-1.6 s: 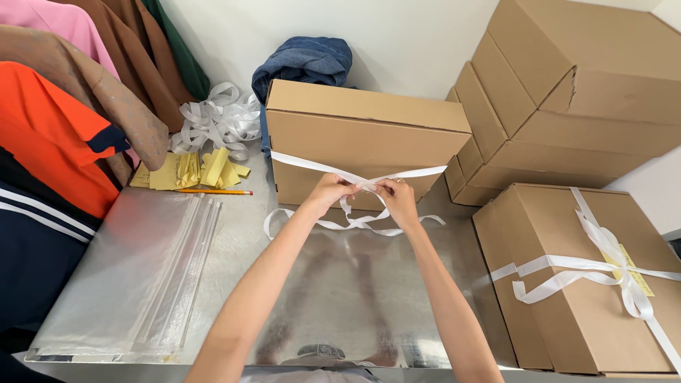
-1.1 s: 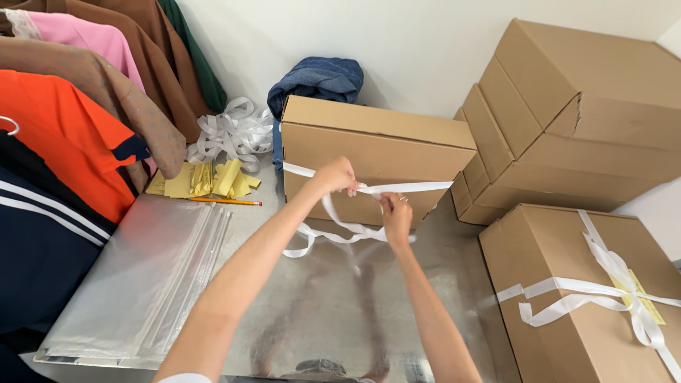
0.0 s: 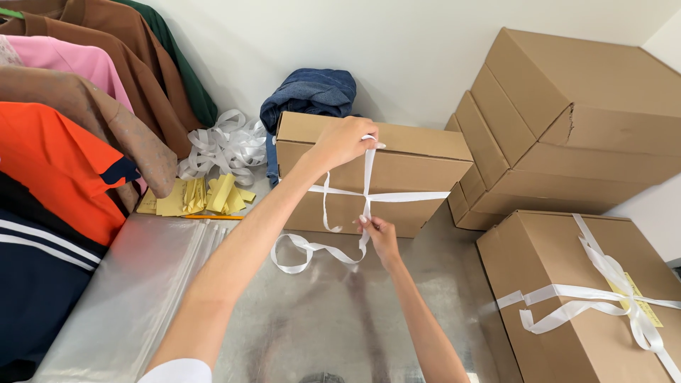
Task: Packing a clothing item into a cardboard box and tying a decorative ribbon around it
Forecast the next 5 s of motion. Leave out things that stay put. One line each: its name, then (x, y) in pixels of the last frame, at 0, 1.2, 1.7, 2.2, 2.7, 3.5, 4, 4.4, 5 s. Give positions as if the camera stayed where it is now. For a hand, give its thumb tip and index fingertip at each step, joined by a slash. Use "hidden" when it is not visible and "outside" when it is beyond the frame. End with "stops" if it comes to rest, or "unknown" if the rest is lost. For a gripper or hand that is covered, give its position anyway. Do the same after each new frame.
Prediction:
white ribbon: (367, 197) (354, 193) (344, 198) (353, 200) (365, 199) (375, 200) stops
left hand: (377, 144)/(368, 147) (286, 195)/(289, 198) (261, 201)/(264, 204) (260, 200)/(264, 202) (291, 237)/(287, 233) (374, 195)/(372, 201) (365, 196)/(367, 206) (353, 198)/(355, 206) (357, 192)/(354, 196)
right hand: (360, 218)/(356, 223) (388, 197)/(387, 197) (360, 201)/(364, 201) (385, 209)/(388, 208) (389, 198)/(390, 199) (390, 197)/(390, 202) (396, 209)/(395, 211) (387, 207)/(387, 208) (387, 212)/(384, 212)

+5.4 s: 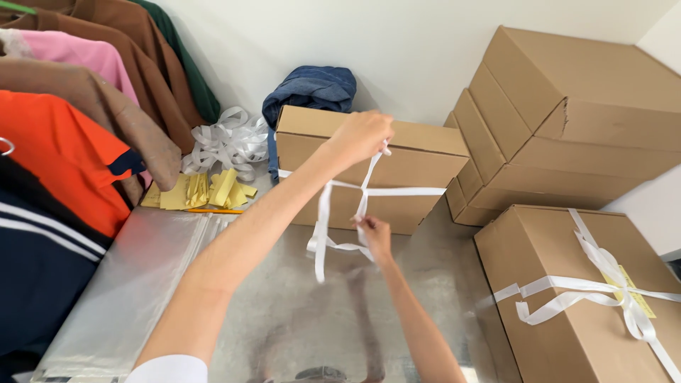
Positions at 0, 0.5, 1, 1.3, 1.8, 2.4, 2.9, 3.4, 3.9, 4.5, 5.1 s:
brown cardboard box: (368, 168) (368, 168) (364, 160) (365, 162) (364, 162) (364, 164) (366, 166) (366, 163) (367, 158) (366, 159) (333, 144)
white ribbon: (365, 191) (362, 185) (358, 185) (360, 185) (362, 181) (363, 185) (364, 186) (364, 183) (364, 174) (366, 180) (330, 172)
left hand: (382, 147)/(381, 145) (385, 123)/(378, 127) (377, 122)/(380, 125) (377, 126)/(370, 127) (380, 123)/(373, 110) (373, 122)/(367, 120) (374, 126)/(368, 129) (371, 124)/(370, 121) (374, 118)/(366, 109) (394, 148)/(376, 108) (330, 149)/(323, 92)
right hand: (357, 220)/(355, 222) (345, 225)/(347, 226) (342, 236)/(345, 233) (347, 230)/(350, 229) (353, 231)/(357, 230) stops

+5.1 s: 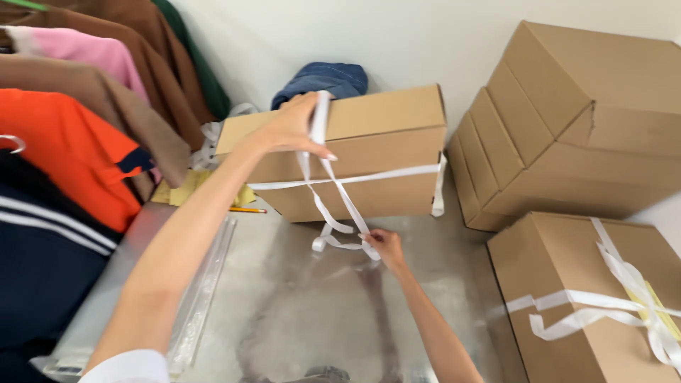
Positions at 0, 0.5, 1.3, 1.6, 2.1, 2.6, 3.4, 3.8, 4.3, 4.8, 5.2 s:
brown cardboard box: (340, 154) (291, 157) (282, 189) (295, 211) (315, 270) (344, 257) stops
white ribbon: (337, 181) (266, 191) (262, 217) (279, 236) (304, 225) (345, 238) (355, 256) (357, 250) (357, 240) stops
left hand: (337, 162)/(331, 100) (228, 201)/(213, 123) (204, 243)/(175, 152) (220, 253)/(205, 170) (288, 297)/(289, 243) (342, 294)/(352, 282) (359, 325)/(360, 298) (360, 221)/(364, 219) (363, 173)/(369, 178) (343, 221)/(344, 231) (366, 248)/(365, 247)
right hand: (363, 237)/(365, 235) (374, 211)/(376, 206) (386, 148)/(382, 145) (376, 153)/(370, 152) (368, 177)/(362, 173) (362, 192)/(357, 183) (358, 249)/(362, 241) (364, 230)/(366, 221) (355, 231)/(356, 223) (353, 222)/(357, 217) (369, 224)/(364, 223)

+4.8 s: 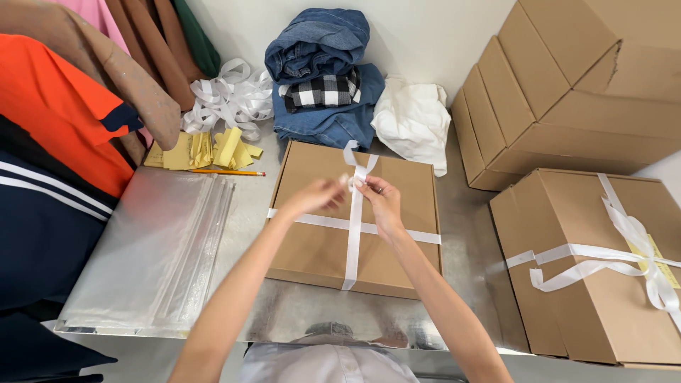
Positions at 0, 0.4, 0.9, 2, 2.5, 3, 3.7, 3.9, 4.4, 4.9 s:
white ribbon: (356, 199) (360, 200) (368, 184) (361, 184) (362, 189) (360, 185) (360, 187) (359, 187) (365, 187) (372, 189)
left hand: (344, 182)/(345, 193) (369, 208)/(368, 208) (379, 174)/(379, 171) (364, 183)/(365, 179) (368, 185)/(368, 181) (366, 185)/(367, 179) (366, 188)/(367, 182) (365, 188)/(365, 181) (372, 190)/(375, 184) (373, 195)/(376, 191)
right hand: (355, 182)/(359, 177) (371, 184)/(366, 183) (381, 156)/(389, 136) (380, 196)/(387, 173) (367, 203)/(374, 185) (368, 179)/(368, 173) (371, 163)/(375, 168) (367, 171)/(368, 170) (367, 178)/(369, 181) (386, 156)/(390, 164)

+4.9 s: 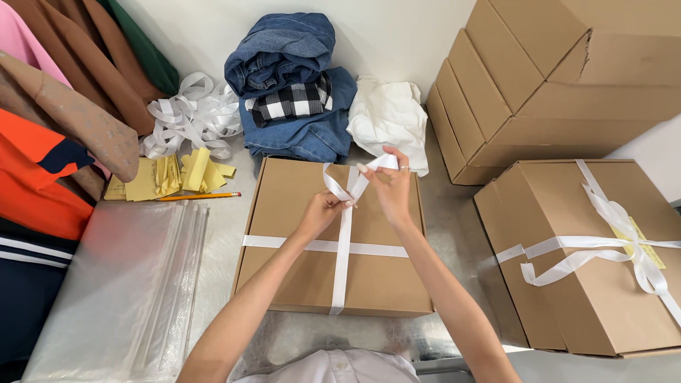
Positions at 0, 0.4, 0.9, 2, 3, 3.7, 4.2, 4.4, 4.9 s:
white ribbon: (349, 200) (346, 199) (344, 204) (332, 201) (323, 207) (323, 205) (327, 206) (324, 213) (323, 214)
left hand: (351, 205)/(354, 201) (352, 206)/(353, 203) (349, 203)/(351, 200) (331, 205)/(333, 202) (326, 210)/(328, 208) (329, 209)/(327, 205) (332, 205)/(328, 209) (325, 207)/(322, 209) (322, 205)/(319, 207)
right hand: (359, 167)/(365, 174) (376, 141)/(379, 138) (337, 195)/(339, 191) (353, 151)/(366, 146) (287, 173)/(267, 156) (317, 190)/(310, 182) (343, 181)/(348, 168) (340, 219)/(338, 214) (331, 218)/(342, 186)

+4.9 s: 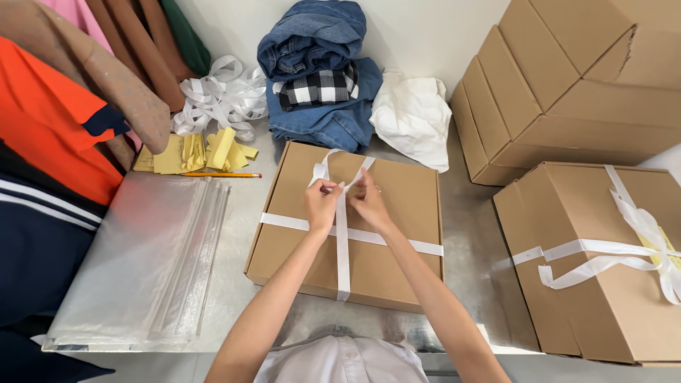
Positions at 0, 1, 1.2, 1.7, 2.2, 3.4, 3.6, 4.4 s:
brown cardboard box: (349, 224) (349, 224) (349, 224) (354, 220) (354, 220) (358, 213) stops
white ribbon: (342, 195) (348, 199) (349, 201) (364, 206) stops
left hand: (341, 185)/(338, 187) (342, 192)/(344, 195) (336, 199)/(338, 199) (292, 211)/(289, 212) (282, 225)/(279, 233) (287, 218)/(282, 241) (291, 216)/(281, 238) (290, 222)/(289, 246)
right hand: (349, 199)/(362, 170) (403, 212)/(398, 205) (408, 208)/(408, 207) (413, 248)/(432, 226) (437, 259)/(447, 251) (440, 231)/(443, 223) (439, 232)/(441, 229) (442, 232)/(443, 223)

